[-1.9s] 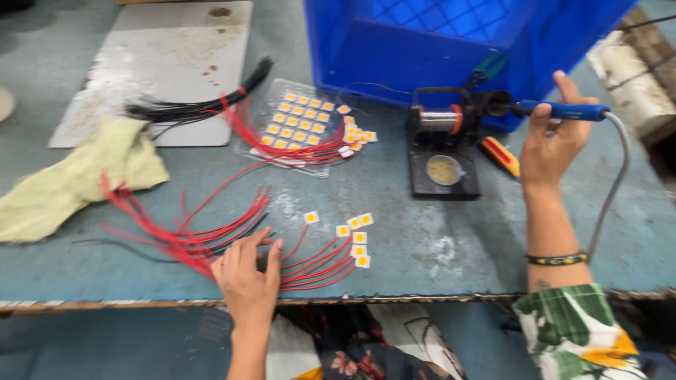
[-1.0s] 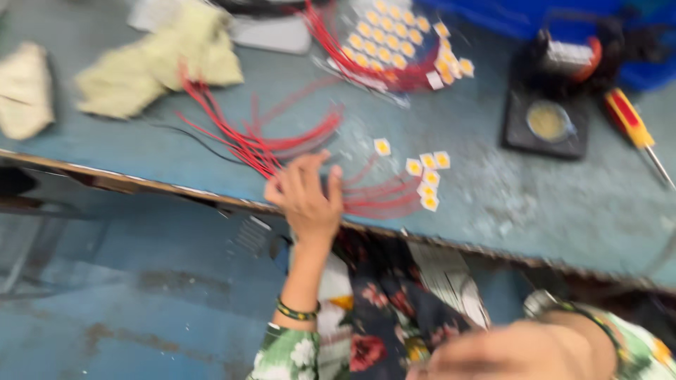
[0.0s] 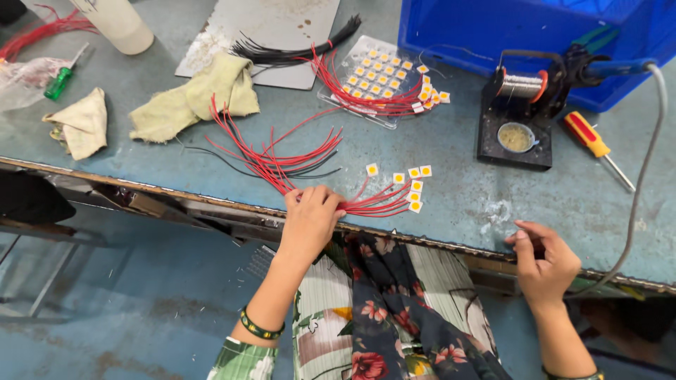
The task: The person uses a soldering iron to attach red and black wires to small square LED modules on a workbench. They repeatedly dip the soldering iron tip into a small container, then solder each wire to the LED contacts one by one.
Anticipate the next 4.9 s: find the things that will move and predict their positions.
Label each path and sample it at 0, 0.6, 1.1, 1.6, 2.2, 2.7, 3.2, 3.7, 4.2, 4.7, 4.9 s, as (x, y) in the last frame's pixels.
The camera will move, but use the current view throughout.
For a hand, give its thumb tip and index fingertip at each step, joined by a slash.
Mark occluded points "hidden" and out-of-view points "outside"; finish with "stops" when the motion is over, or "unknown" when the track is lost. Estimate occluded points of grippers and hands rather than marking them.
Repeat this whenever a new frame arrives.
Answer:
bunch of red wires with LED modules: (343, 205) (363, 210) (373, 182) (403, 171) (451, 186) (567, 164) (590, 187) (596, 196) (591, 190) (582, 173) (582, 173)
bunch of loose red and black wires: (280, 164) (280, 164) (280, 164) (280, 164) (314, 168) (325, 167) (320, 167) (320, 168) (326, 170) (330, 169) (334, 165)
left hand: (346, 216)/(341, 199) (357, 208)/(356, 205) (374, 185)/(376, 178) (401, 186)/(408, 173) (370, 185)/(371, 177) (372, 175)/(375, 167) (378, 176)/(380, 168) (382, 176)/(381, 168) (381, 177)/(378, 165) (381, 178)/(375, 156) (379, 182)/(370, 149)
right hand: (525, 230)/(524, 221) (564, 248)/(564, 239) (533, 267)/(522, 256) (428, 159)/(400, 156) (509, 139)/(501, 164) (560, 163)/(552, 188) (540, 176)/(539, 176) (583, 219)/(589, 191) (618, 222)/(611, 208) (588, 232)/(590, 218) (545, 243)/(545, 230)

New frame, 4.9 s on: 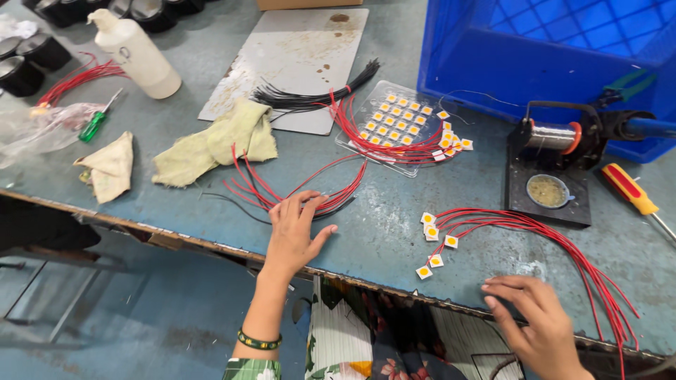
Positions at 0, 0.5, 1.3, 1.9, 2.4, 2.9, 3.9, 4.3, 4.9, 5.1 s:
bunch of loose red and black wires: (299, 207) (297, 207) (296, 207) (295, 206) (280, 208) (273, 212) stops
black wire bundle with red tie: (325, 99) (325, 99) (325, 99) (325, 99) (325, 99) (325, 99) (281, 13) (112, 5) (259, 316) (390, 282)
left hand: (332, 230)/(322, 198) (318, 173)/(313, 164) (320, 196)/(315, 171) (307, 218)/(304, 207) (287, 195)/(287, 187) (335, 134)/(333, 124) (283, 12)/(279, 1) (107, 1)/outside (269, 318)/(283, 306) (381, 305)/(388, 299)
right hand: (492, 302)/(491, 288) (487, 294)/(491, 281) (488, 290)/(492, 282) (487, 287)/(490, 278) (482, 287)/(485, 277) (477, 292)/(478, 284) (466, 283)/(480, 264) (468, 277)/(480, 260) (474, 278)/(481, 264) (480, 296)/(478, 282)

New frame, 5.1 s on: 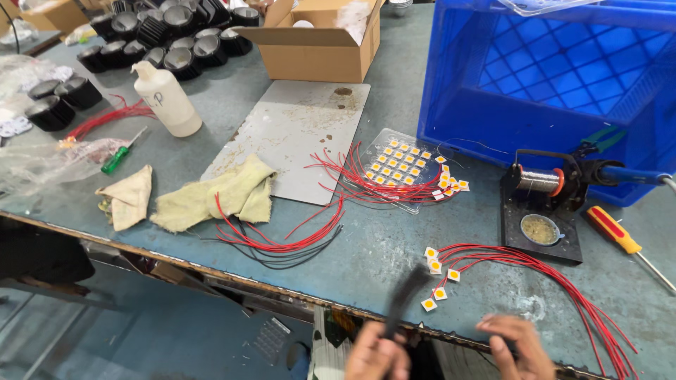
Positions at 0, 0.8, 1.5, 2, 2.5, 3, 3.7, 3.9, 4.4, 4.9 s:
black wire bundle with red tie: (393, 325) (404, 365) (419, 372) (423, 373) (427, 377) (426, 377) (424, 375) (419, 372) (415, 367) (416, 360)
left hand: (385, 348)/(392, 343) (403, 376)/(410, 370) outside/(425, 375) outside outside outside outside/(425, 377) outside/(421, 373) (417, 379)/(419, 371) (416, 370)/(418, 365)
right hand: (485, 341)/(482, 326) (427, 372)/(421, 367) (437, 368)/(436, 376) (439, 368)/(437, 370) (445, 371)/(441, 371) (438, 377)/(440, 367) (440, 375)/(440, 371) (444, 376)/(446, 377) (451, 376)/(446, 370) (453, 375)/(440, 375)

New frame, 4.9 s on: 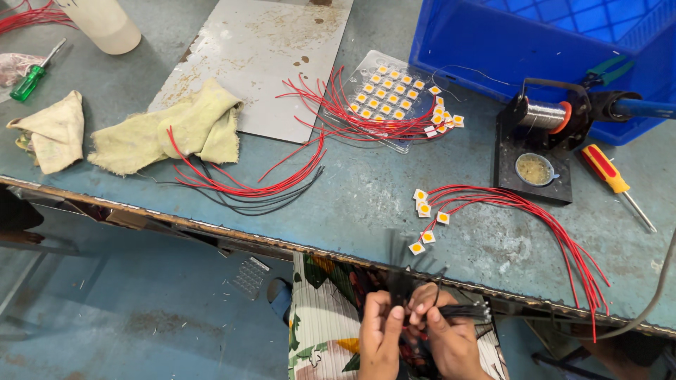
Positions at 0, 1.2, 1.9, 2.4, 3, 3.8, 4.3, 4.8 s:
black wire bundle with red tie: (398, 301) (393, 317) (378, 309) (379, 307) (422, 296) (451, 319) (414, 339) (395, 342)
untied bunch of black wires: (449, 312) (430, 324) (424, 320) (419, 312) (465, 295) (529, 305) (566, 311) (540, 291)
left hand: (397, 308)/(399, 304) (410, 310)/(414, 336) (366, 283)/(380, 301) (356, 280)/(377, 267) (426, 302)/(429, 279) (458, 333)/(447, 321) (416, 350)/(421, 347) (394, 348)/(396, 349)
right hand: (433, 313)/(421, 312) (439, 317)/(441, 332) (480, 292)/(429, 283) (425, 298)/(415, 315) (490, 283)/(465, 302) unknown

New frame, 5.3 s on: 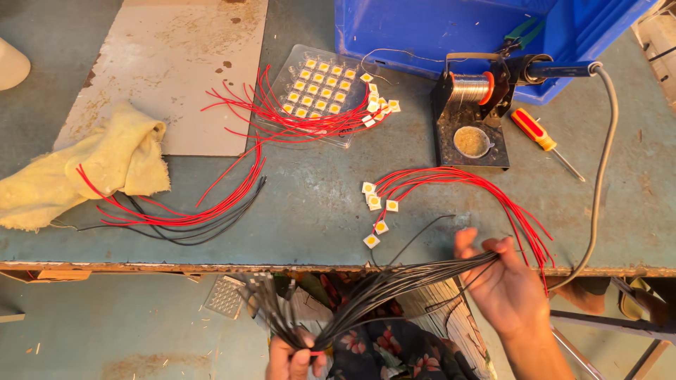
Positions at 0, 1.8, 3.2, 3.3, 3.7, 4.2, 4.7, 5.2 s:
black wire bundle with red tie: (298, 340) (257, 217) hidden hidden (244, 295) (148, 153) outside (276, 66)
untied bunch of black wires: (417, 275) (537, 193) (419, 251) (414, 257) (440, 270) (430, 253) (440, 239) (438, 259)
left hand: (302, 351)/(307, 341) (255, 227)/(268, 229) unknown
right hand: (508, 232)/(500, 247) (647, 137)/(642, 163) (465, 189)/(442, 213) (473, 195)/(452, 223) (489, 185)/(488, 219) (456, 195)/(454, 221) (461, 198)/(457, 224) (467, 208)/(464, 238)

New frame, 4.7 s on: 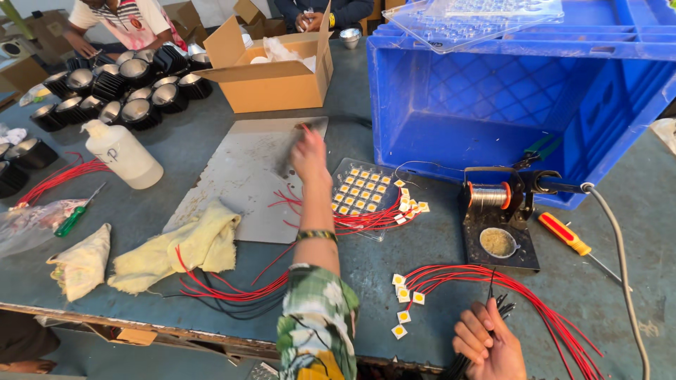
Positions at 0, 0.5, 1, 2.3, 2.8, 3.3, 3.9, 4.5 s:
black wire bundle with red tie: (304, 129) (327, 173) stops
untied bunch of black wires: (475, 343) (473, 365) (476, 370) (473, 377) outside outside outside outside
left hand: (300, 114)/(304, 112) (330, 246)/(341, 238) (381, 378)/(372, 354) (411, 353)/(396, 345) outside/(368, 364) outside/(320, 379) (381, 377)/(379, 358) outside/(379, 374)
right hand: (494, 299)/(493, 328) (501, 310)/(500, 344) (492, 297)/(502, 332) (496, 314)/(505, 348) outside outside outside outside

